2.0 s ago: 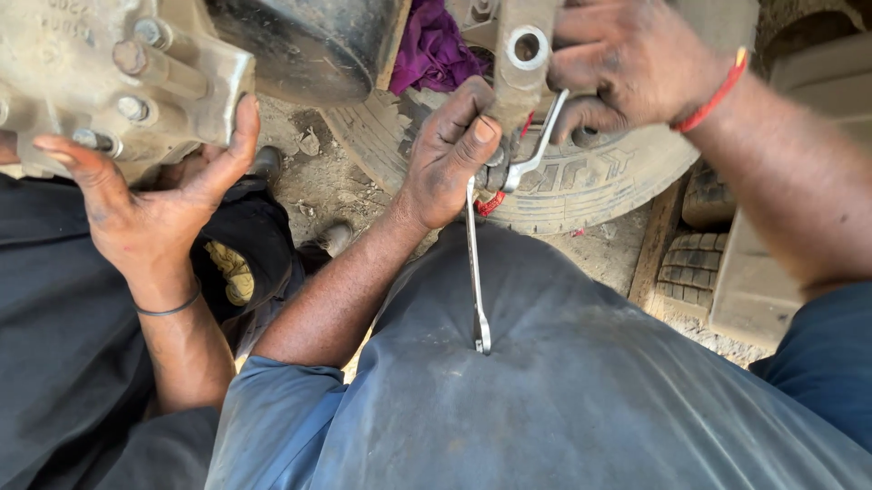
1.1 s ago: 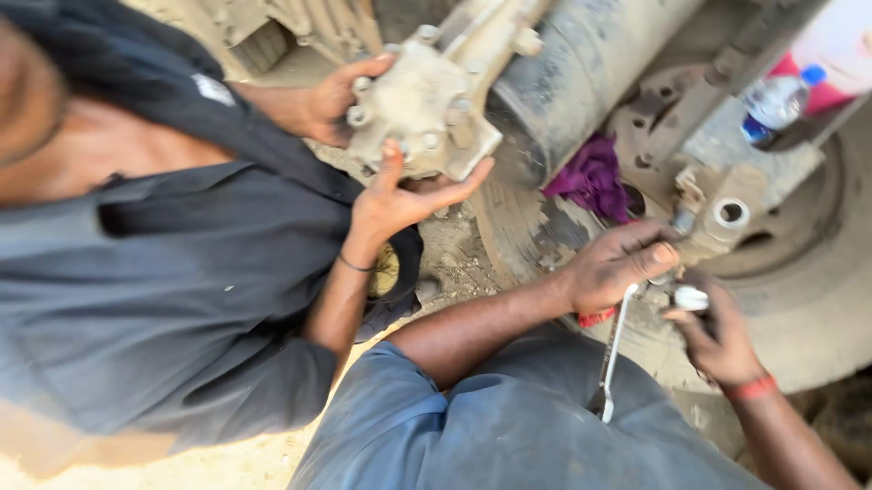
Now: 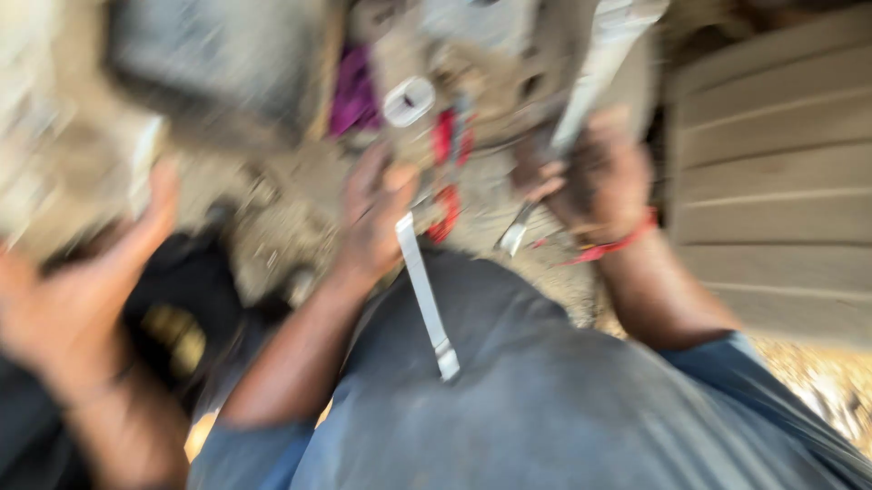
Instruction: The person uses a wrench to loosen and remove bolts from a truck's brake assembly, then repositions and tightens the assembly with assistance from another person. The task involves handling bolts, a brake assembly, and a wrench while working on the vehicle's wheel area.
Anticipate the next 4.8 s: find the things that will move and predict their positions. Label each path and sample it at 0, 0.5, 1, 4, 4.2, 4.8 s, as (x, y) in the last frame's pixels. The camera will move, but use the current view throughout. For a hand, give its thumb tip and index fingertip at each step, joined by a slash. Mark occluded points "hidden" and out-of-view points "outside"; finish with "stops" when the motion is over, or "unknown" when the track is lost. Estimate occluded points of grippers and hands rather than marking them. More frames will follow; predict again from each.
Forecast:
silver open-ended wrench: (425, 295) (427, 298) (440, 287) (404, 258) (388, 243) (379, 194)
long offset ring spanner: (565, 133) (560, 281) (551, 209) hidden (548, 73) (495, 140)
cast metal housing assembly with lever arm: (413, 170) (416, 180) (425, 167) (382, 166) (373, 155) (383, 117)
left hand: (404, 174)/(424, 149) (392, 172)/(423, 154) (409, 159)/(433, 144) (456, 346)/(405, 312) (440, 328)/(397, 296) (420, 270)/(392, 248)
right hand: (596, 122)/(554, 153) (616, 336)/(540, 288) (629, 255)/(545, 237) unknown

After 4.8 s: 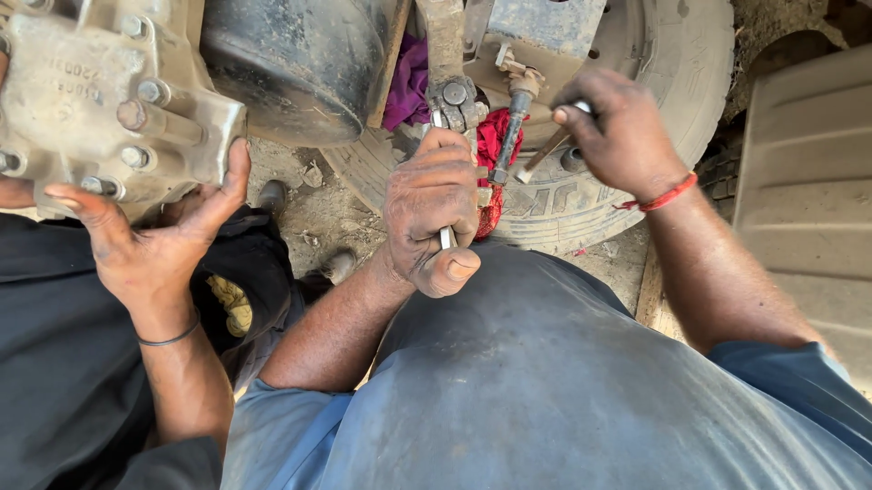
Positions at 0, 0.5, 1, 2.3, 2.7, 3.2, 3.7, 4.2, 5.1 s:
silver open-ended wrench: (441, 184) (449, 200) (443, 224) (492, 271) (489, 274) (498, 273) (414, 252) (465, 183) (459, 170)
long offset ring spanner: (556, 140) (605, 146) (508, 165) (558, 252) (581, 277) (675, 213) (531, 33) (535, 47) (582, 103)
cast metal housing assembly with lever arm: (454, 109) (459, 115) (445, 135) (456, 176) (455, 178) (463, 180) (476, 170) (492, 166) (481, 150)
left hand: (474, 261)/(446, 237) (490, 281)/(449, 258) (481, 308)/(444, 278) (541, 372)/(494, 319) (536, 372)/(494, 321) (539, 379)/(490, 325) (504, 293)/(436, 223) (507, 182)/(477, 155) (509, 166)/(465, 93)
right hand: (560, 108)/(565, 101) (568, 213)/(553, 183) (501, 190)/(494, 183) (543, 308)/(531, 261) (611, 374)/(590, 290) (623, 256)/(630, 261) (478, 64)/(487, 34) (473, 73)/(481, 38) (602, 108)/(569, 162)

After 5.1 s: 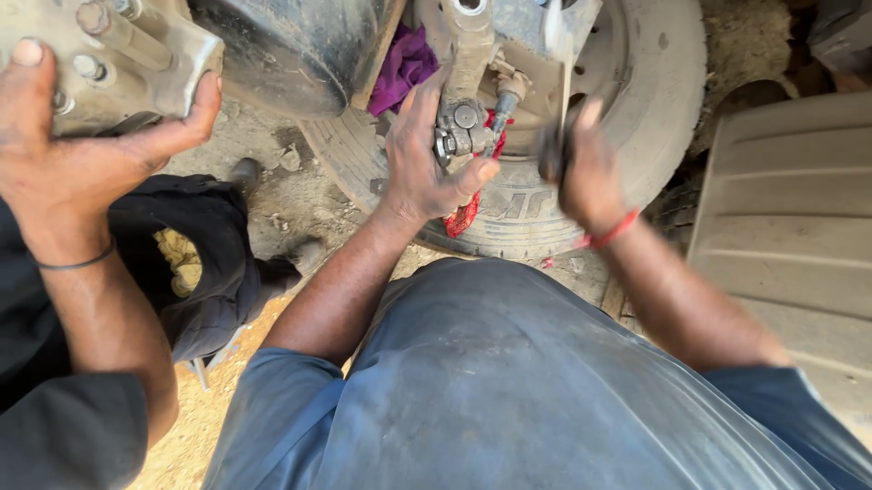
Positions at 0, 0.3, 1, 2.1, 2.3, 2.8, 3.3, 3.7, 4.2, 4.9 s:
silver open-ended wrench: (440, 147) (452, 81) (472, 62) (453, 125) (408, 101) (397, 105) (420, 129) (396, 107) (390, 105) (415, 146)
long offset ring spanner: (564, 102) (506, 175) (504, 163) (622, 246) (529, 185) (477, 180) (558, 251) (477, 172) (483, 183) (553, 259)
cast metal housing assembly with lever arm: (463, 129) (471, 140) (476, 158) (476, 202) (457, 188) (446, 190) (465, 194) (450, 186) (445, 182) (461, 208)
left hand: (489, 147)/(453, 71) (492, 76)/(502, 64) (525, 28)/(497, 37) (494, 92)/(473, 94) (454, 65)/(446, 81) (438, 75)/(436, 96) (461, 98)/(459, 108) (439, 78)/(442, 102) (430, 74)/(427, 84) (453, 102)/(437, 114)
right hand: (583, 108)/(547, 160) (521, 176)/(495, 213) (508, 168)/(488, 193) (639, 259)/(587, 278) (544, 182)/(523, 215) (489, 179)/(477, 216) (581, 257)/(538, 270) (493, 164)/(473, 199) (497, 183)/(482, 220) (576, 282)/(546, 248)

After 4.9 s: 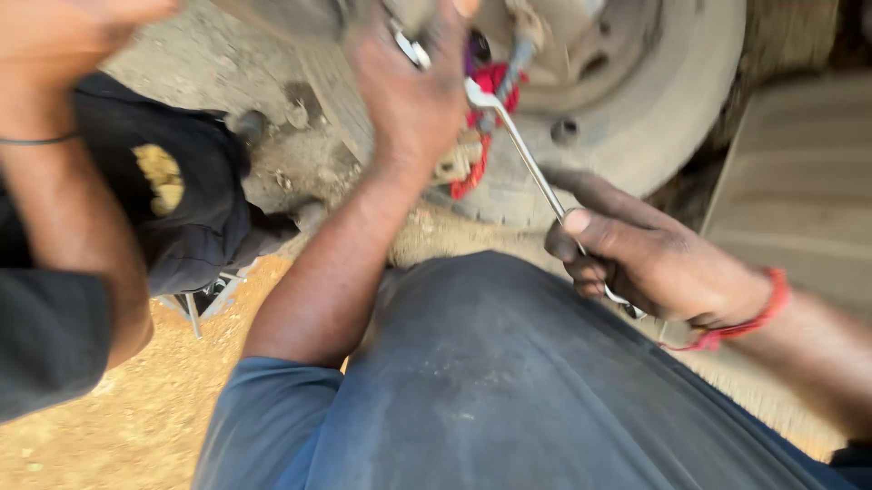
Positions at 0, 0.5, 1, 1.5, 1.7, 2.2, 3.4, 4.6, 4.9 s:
silver open-ended wrench: (410, 49) outside (388, 4) (469, 98) (505, 128) (509, 159) outside (470, 69) (485, 67)
long offset ring spanner: (552, 199) (468, 102) (483, 107) (525, 178) (543, 203) (564, 243) (541, 155) outside outside
cast metal housing assembly with lever arm: (456, 129) (426, 103) (433, 111) (464, 112) (488, 135) (500, 141) (447, 68) (494, 45) (506, 39)
left hand: outside/(438, 13) outside outside (522, 70)/(481, 64) (552, 104)/(506, 100) (579, 132)/(535, 101) outside (516, 55)/(493, 29) (525, 59)/(504, 31)
right hand: (574, 220)/(546, 191) (481, 96)/(463, 132) (498, 117)/(487, 164) (534, 185)/(519, 228) (548, 210)/(533, 252) (564, 285)/(538, 291) (524, 165)/(523, 159) outside outside

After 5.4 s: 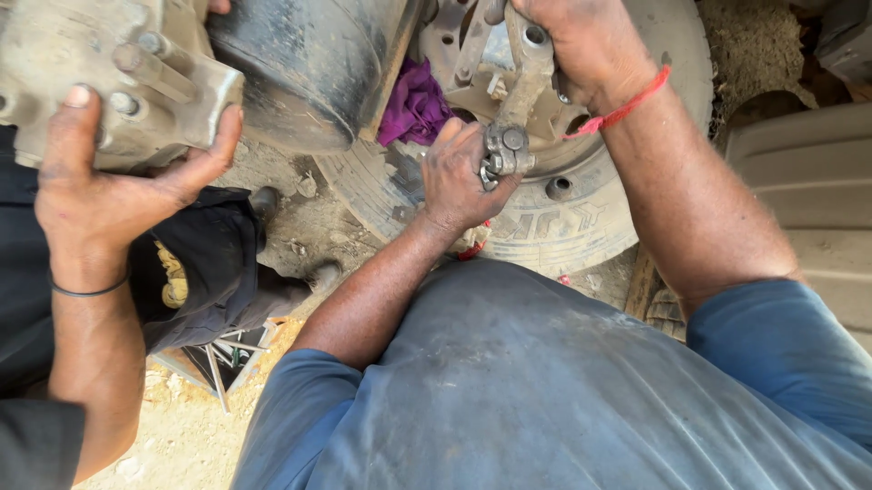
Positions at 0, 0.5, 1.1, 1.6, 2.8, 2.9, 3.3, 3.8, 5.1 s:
silver open-ended wrench: (486, 174) (484, 176) (478, 170) (407, 179) (171, 189) (137, 174) (59, 115) (59, 102) (73, 119)
long offset ring spanner: (560, 84) (541, 165) (541, 187) (528, 82) outside outside outside outside (458, 108)
cast metal housing assembly with lever arm: (504, 152) (504, 149) (497, 144) (477, 129) (253, 61) (208, 11) outside outside outside
left hand: (520, 168)/(492, 150) (517, 171)/(491, 146) (512, 171)/(483, 146) (483, 202)/(456, 93) (222, 179)/(218, 152) (142, 104)/(164, 112) outside/(70, 5) outside (62, 34)/(15, 10)
right hand: outside/(510, 8) (525, 171)/(517, 169) (522, 194)/(515, 200) (480, 159)/(482, 88) outside outside outside outside (435, 95)/(435, 101)

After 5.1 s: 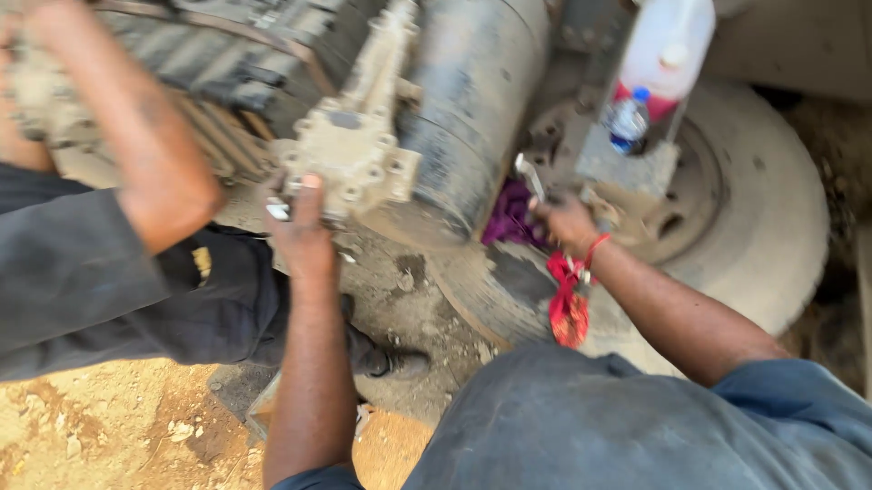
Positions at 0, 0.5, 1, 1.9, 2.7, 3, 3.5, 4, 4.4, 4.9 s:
silver open-ended wrench: (302, 229) (305, 228) (313, 228) (313, 229) (316, 231) (317, 234) (270, 226) (310, 240) (316, 235) (345, 231)
long offset ring spanner: (550, 215) (540, 276) (537, 291) stops
cast metal housing assembly with lever arm: (354, 132) (353, 134) (359, 134) (358, 135) (358, 136) (356, 130) (334, 154) (360, 158) (360, 153) (375, 148)
left hand: (313, 181)/(290, 170) (306, 181)/(289, 173) (318, 180)/(300, 169) (318, 181)/(299, 170) (319, 187)/(297, 167) (316, 187)/(293, 167) (297, 199)/(270, 191) (353, 219)/(300, 197) (356, 210)/(306, 192) (447, 225)/(444, 193)
right hand: (532, 205)/(531, 210) (528, 274)/(521, 256) (515, 292)/(518, 267) (522, 304)/(521, 277) (532, 322)/(524, 297) (545, 326)/(537, 300) (595, 335)/(590, 328) (654, 283)/(678, 274) (621, 290)/(645, 274) (617, 302)/(651, 282)

